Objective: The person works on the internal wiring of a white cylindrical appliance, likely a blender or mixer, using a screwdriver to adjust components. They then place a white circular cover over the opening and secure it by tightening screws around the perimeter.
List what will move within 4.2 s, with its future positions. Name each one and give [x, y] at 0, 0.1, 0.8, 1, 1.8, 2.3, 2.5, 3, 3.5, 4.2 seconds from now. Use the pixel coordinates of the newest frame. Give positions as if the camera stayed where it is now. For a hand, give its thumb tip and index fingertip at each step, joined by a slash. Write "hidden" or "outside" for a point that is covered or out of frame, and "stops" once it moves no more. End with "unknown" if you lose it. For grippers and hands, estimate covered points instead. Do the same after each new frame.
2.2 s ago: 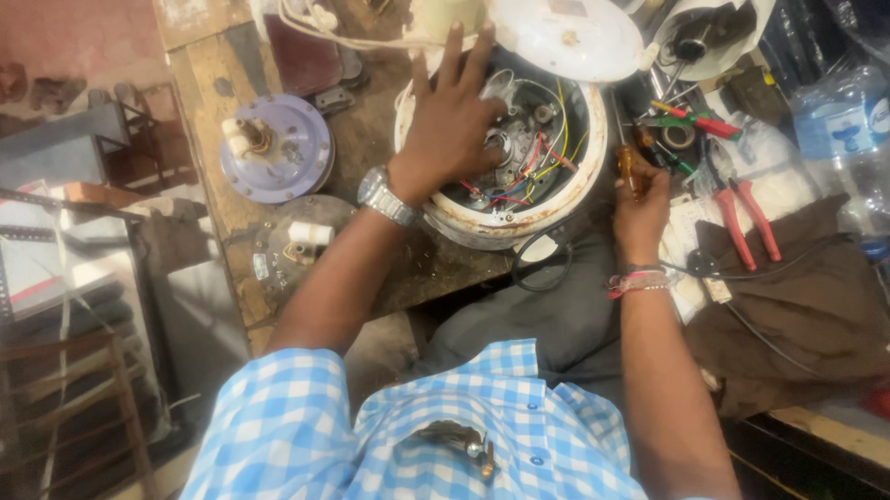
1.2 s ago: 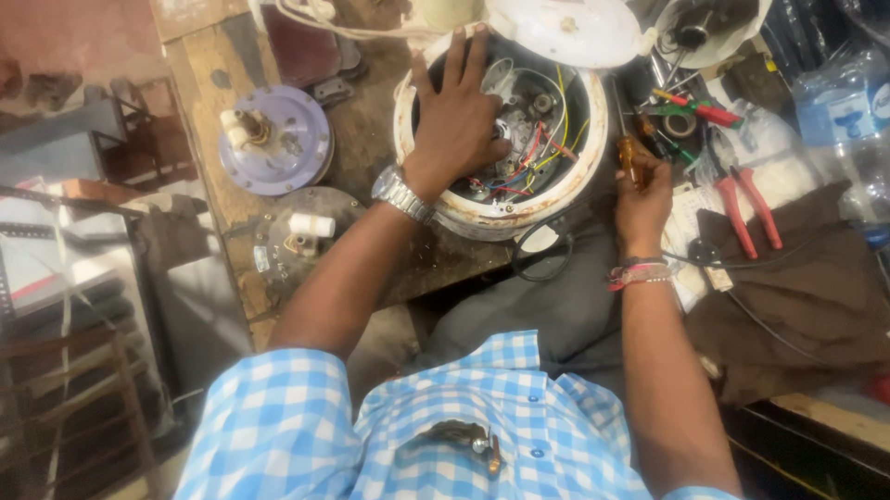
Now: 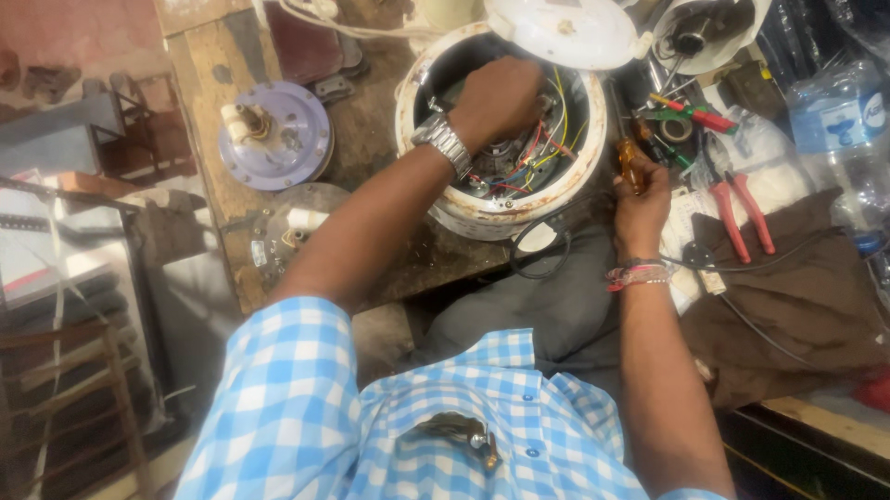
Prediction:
left hand: [535, 103]/[526, 99] [539, 105]/[533, 101] [540, 110]/[556, 92] [539, 108]/[555, 91] [473, 133]/[471, 106] [470, 151]/[465, 144] [468, 160]/[472, 152] [461, 127]/[459, 113] [413, 160]/[388, 196] [407, 165]/[399, 202]
right hand: [618, 179]/[634, 163] [619, 180]/[634, 165] [620, 179]/[633, 164] [620, 179]/[634, 163] [631, 180]/[657, 159] [632, 183]/[670, 161] [630, 183]/[670, 160] [625, 182]/[662, 160] [628, 175]/[672, 152] [631, 175]/[690, 153]

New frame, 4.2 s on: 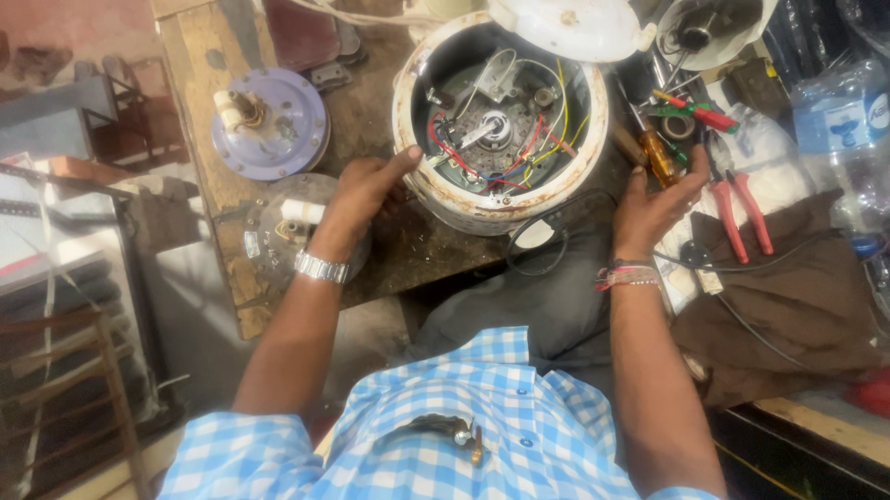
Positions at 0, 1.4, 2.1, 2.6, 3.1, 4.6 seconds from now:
white circular cover: [566, 18] [566, 18] [566, 18] [566, 18] [566, 18] [512, 95]
left hand: [413, 153]/[403, 191] [414, 152]/[406, 188] [569, 465]/[661, 489] [650, 491]/[720, 487] [666, 476]/[726, 439] [520, 190]/[526, 164]

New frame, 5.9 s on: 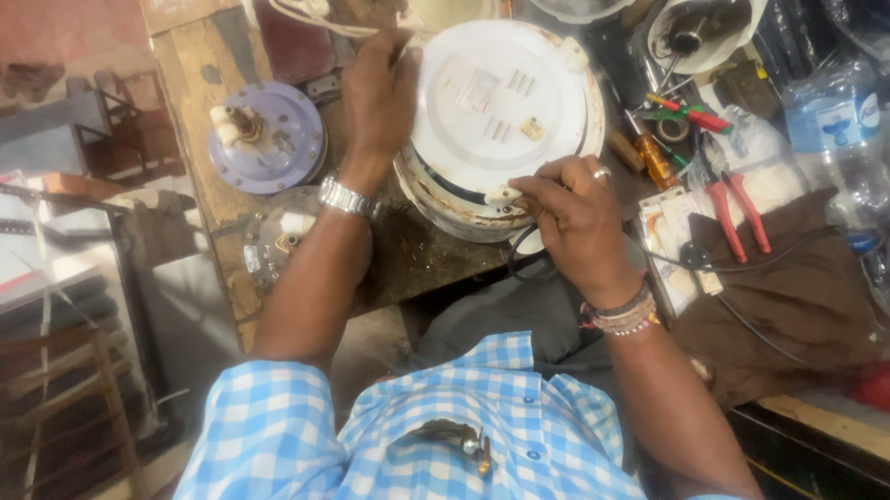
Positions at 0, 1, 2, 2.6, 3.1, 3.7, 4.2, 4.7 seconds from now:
left hand: [411, 50]/[405, 38] [428, 61]/[424, 50] [422, 52]/[410, 57] [409, 58]/[403, 59] [542, 136]/[541, 72] [537, 121]/[540, 68] [535, 117]/[539, 68] [564, 85]/[568, 38]
right hand: [528, 197]/[516, 180] [510, 216]/[507, 195] [510, 218]/[504, 197] [512, 218]/[505, 198] [510, 222]/[501, 194] [541, 146]/[566, 121] [630, 151]/[656, 133] [644, 177]/[664, 154]

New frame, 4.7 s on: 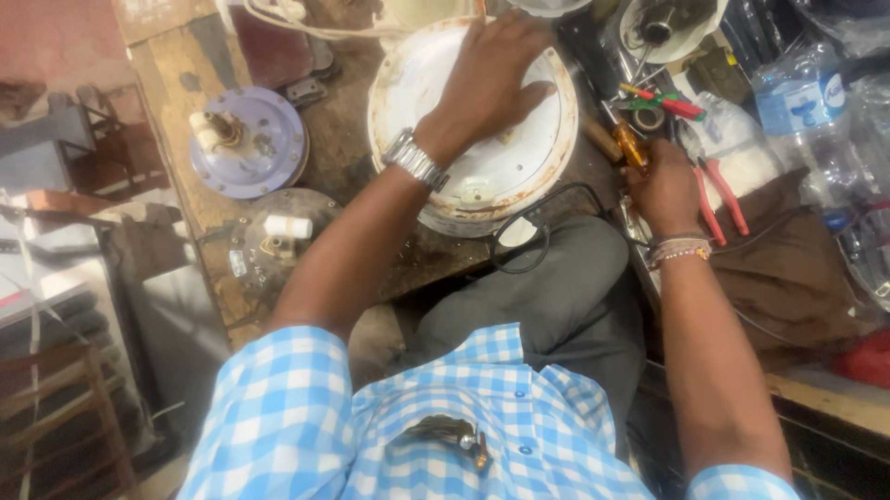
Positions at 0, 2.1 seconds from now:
left hand: [548, 84]/[550, 37] [550, 91]/[558, 55]

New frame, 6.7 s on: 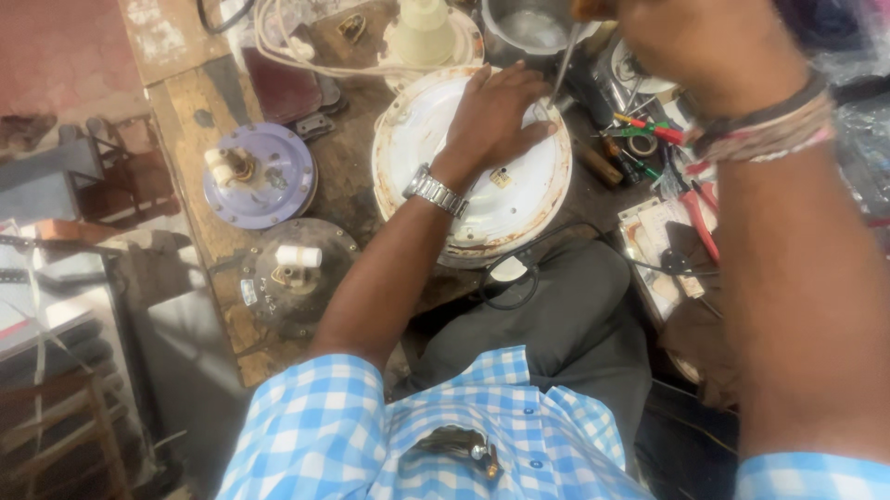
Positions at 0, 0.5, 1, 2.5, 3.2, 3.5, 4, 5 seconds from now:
orange-handled screwdriver: hidden hidden [613, 38] [504, 195] [508, 183] stops
left hand: [551, 127]/[546, 88] [552, 126]/[549, 84] [525, 167]/[525, 124] [475, 257]/[486, 210] [475, 256]/[472, 241] [477, 257]/[475, 239] [477, 256]/[487, 217] [477, 255]/[473, 237]

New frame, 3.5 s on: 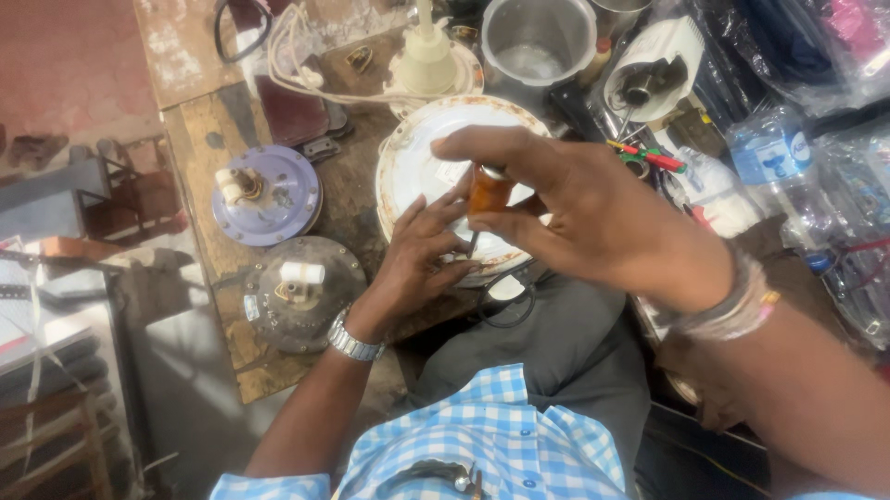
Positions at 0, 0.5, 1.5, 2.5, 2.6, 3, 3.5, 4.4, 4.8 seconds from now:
white circular cover: [464, 181] [465, 177] [466, 179] [468, 181] [470, 180] [466, 181] [482, 186] [488, 184] [489, 186]
orange-handled screwdriver: [485, 203] [489, 201] [487, 198] [489, 190] [496, 191] [480, 203] [527, 50] [402, 25] [390, 20]
left hand: [468, 270]/[467, 252] [469, 268]/[478, 230] [469, 267]/[465, 250] [471, 268]/[465, 254] [470, 269]/[464, 257] [469, 269]/[467, 251] [419, 141]/[399, 112] [425, 140]/[413, 122] [420, 133]/[412, 135]
right hand: [479, 225]/[444, 141] [476, 225]/[450, 149] [476, 216]/[445, 148] [497, 206]/[450, 143] [518, 191]/[454, 142] [509, 204]/[442, 147] [540, 43]/[549, 13] [384, 57]/outside [383, 50]/[397, 4]

